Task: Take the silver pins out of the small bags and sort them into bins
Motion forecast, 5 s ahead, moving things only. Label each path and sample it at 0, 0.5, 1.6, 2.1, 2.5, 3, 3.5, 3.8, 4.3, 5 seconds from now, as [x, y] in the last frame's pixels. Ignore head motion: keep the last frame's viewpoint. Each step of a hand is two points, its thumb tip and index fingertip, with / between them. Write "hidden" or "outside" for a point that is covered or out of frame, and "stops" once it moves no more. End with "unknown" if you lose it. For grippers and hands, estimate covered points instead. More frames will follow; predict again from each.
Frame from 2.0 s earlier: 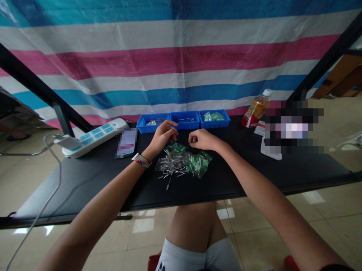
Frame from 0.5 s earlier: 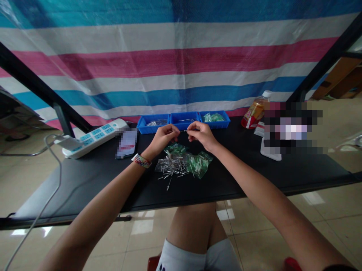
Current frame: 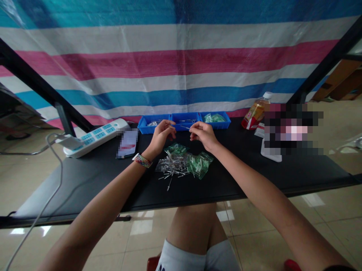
small green bag of pins: [179, 150] [179, 149] [186, 131] [183, 128] [197, 118] [208, 119] [213, 118] stops
small green bag of pins: [171, 151] [171, 151] [171, 151] [171, 151] [171, 151] [171, 151] [171, 151] [173, 147] [185, 133] [178, 137]
left hand: [176, 129]/[175, 125] [174, 130]/[175, 127] [183, 130]/[176, 141] [182, 129]/[179, 131] [181, 130]/[178, 131] [178, 133]/[179, 133] [172, 132]/[173, 131] [173, 132]/[174, 132] [181, 131]/[180, 133] [176, 126]/[173, 139]
right hand: [189, 129]/[192, 128] [183, 150]/[182, 146] [183, 131]/[185, 130] [188, 127]/[186, 119] [200, 117]/[198, 116] [208, 120]/[208, 120] [180, 148]/[171, 148] [179, 146]/[178, 149] [185, 128]/[188, 130] [182, 135]/[178, 137]

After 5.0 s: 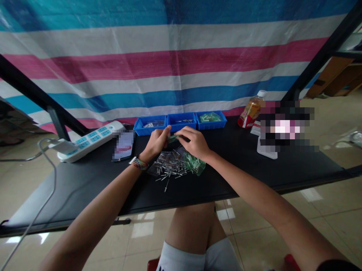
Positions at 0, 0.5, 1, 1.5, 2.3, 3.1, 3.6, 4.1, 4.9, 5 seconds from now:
small green bag of pins: [173, 138] [177, 133] [207, 116] stops
silver pin: hidden hidden hidden hidden [179, 134] [187, 123] hidden hidden hidden hidden
small clear bag of pins: hidden hidden hidden hidden hidden [183, 149] [182, 148] [181, 137] [179, 132] [178, 130]
left hand: [172, 127]/[169, 140] [174, 129]/[167, 124] [172, 131]/[172, 129] [179, 145]/[181, 145] [178, 133]/[176, 140] [175, 131]/[174, 129] [181, 145]/[182, 146] [182, 137]/[179, 137] [177, 132]/[176, 134] [177, 132]/[175, 133]
right hand: [178, 136]/[173, 138] [180, 130]/[177, 124] [209, 114]/[207, 112] [192, 131]/[189, 131] [181, 136]/[182, 134] [191, 121]/[190, 119] [186, 148]/[186, 146] [181, 134]/[182, 131] [182, 131]/[177, 127] [181, 131]/[179, 123]

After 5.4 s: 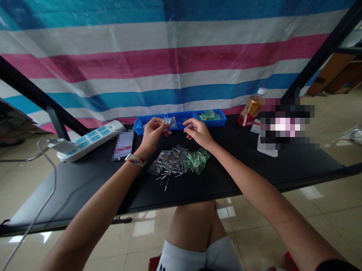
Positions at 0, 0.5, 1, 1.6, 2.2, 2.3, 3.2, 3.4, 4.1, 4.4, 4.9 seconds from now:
small clear bag of pins: [170, 123] [155, 124] hidden hidden hidden hidden hidden hidden hidden hidden hidden
silver pin: hidden hidden hidden [179, 132] [182, 121] [185, 120] hidden hidden hidden hidden hidden
small clear bag of pins: hidden hidden hidden [180, 149] [180, 149] [180, 149] [183, 141] [184, 137] [180, 135] [177, 132] [156, 120]
left hand: [169, 125]/[164, 124] [148, 118]/[148, 120] [165, 127]/[166, 128] [178, 133]/[174, 137] [174, 130]/[173, 128] [173, 130]/[172, 128] [181, 137]/[180, 136] [182, 139]/[180, 134] [181, 134]/[176, 136] [174, 126]/[176, 139] [155, 117]/[155, 118]
right hand: [183, 130]/[182, 127] [180, 154]/[184, 150] [180, 147]/[180, 148] [181, 133]/[183, 132] [187, 126]/[187, 123] [189, 125]/[188, 120] [184, 138]/[186, 137] [182, 132]/[185, 131] [181, 134]/[183, 132] [181, 132]/[180, 131] [183, 133]/[180, 132]

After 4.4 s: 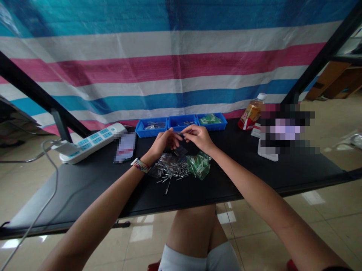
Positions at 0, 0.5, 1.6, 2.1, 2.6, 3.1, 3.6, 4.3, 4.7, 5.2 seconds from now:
small clear bag of pins: [179, 135] [158, 123] [156, 125] [156, 125] hidden hidden hidden hidden hidden hidden
small clear bag of pins: [180, 151] [180, 151] [180, 137] [181, 137] [157, 125] hidden hidden hidden hidden hidden
small clear bag of pins: hidden hidden [167, 158] [167, 158] [167, 158] [169, 157] [179, 133] [177, 135] [180, 134] [180, 134]
left hand: [176, 129]/[178, 142] [157, 120]/[157, 121] [180, 137]/[176, 140] [179, 135]/[178, 140] [160, 122]/[156, 123] [161, 127]/[159, 126] [179, 136]/[176, 134] [174, 130]/[175, 138] [176, 133]/[175, 133] [179, 135]/[177, 133]
right hand: [182, 135]/[182, 134] [185, 136]/[182, 135] [181, 135]/[181, 134] [185, 135]/[179, 136] [179, 146]/[174, 146] [174, 155]/[171, 158] [181, 133]/[182, 134] [180, 136]/[179, 136] [184, 134]/[180, 130] [181, 135]/[183, 130]

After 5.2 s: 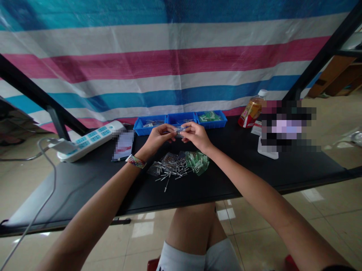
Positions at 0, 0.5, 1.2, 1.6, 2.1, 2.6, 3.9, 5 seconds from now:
small clear bag of pins: [179, 132] [157, 124] hidden hidden hidden hidden hidden hidden
small clear bag of pins: [170, 159] [170, 159] [169, 157] [173, 140] [178, 135] [176, 135] [157, 121] hidden
small clear bag of pins: hidden hidden hidden [170, 155] [170, 155] [170, 155] [170, 155] [176, 139]
left hand: [177, 133]/[175, 131] [152, 120]/[149, 116] [161, 129]/[162, 127] [170, 129]/[172, 135] [178, 134]/[174, 133] [175, 130]/[176, 136] [152, 118]/[151, 118] [163, 125]/[165, 126]
right hand: [179, 133]/[182, 127] [173, 156]/[175, 156] [173, 156]/[174, 154] [177, 139]/[178, 140] [177, 133]/[181, 132] [180, 134]/[178, 134] [174, 149]/[174, 147] [179, 138]/[178, 142]

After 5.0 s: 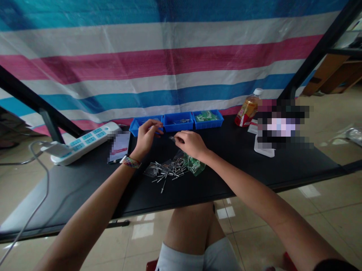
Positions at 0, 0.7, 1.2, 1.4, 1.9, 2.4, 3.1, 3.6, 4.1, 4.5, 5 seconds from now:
small clear bag of pins: [173, 139] [170, 134] [174, 130] [174, 132] [154, 122] hidden hidden hidden hidden hidden hidden
small clear bag of pins: hidden hidden [180, 154] [180, 154] [180, 154] [180, 149] [178, 134] [172, 135] [174, 134] [174, 136] [150, 123]
left hand: [160, 125]/[162, 127] [168, 126]/[168, 142] [173, 130]/[172, 132] [174, 132]/[173, 133] [151, 120]/[151, 123] [154, 125]/[157, 128] [177, 137]/[174, 140] [168, 126]/[171, 142] [173, 132]/[172, 134] [174, 134]/[172, 135] [146, 117]/[148, 121]
right hand: [175, 139]/[175, 143] [174, 132]/[173, 132] [176, 130]/[177, 127] [175, 133]/[178, 132] [177, 140]/[176, 139] [180, 149]/[177, 142] [180, 131]/[181, 127] [173, 134]/[175, 135] [176, 131]/[177, 128] [174, 134]/[177, 134] [186, 154]/[187, 150]

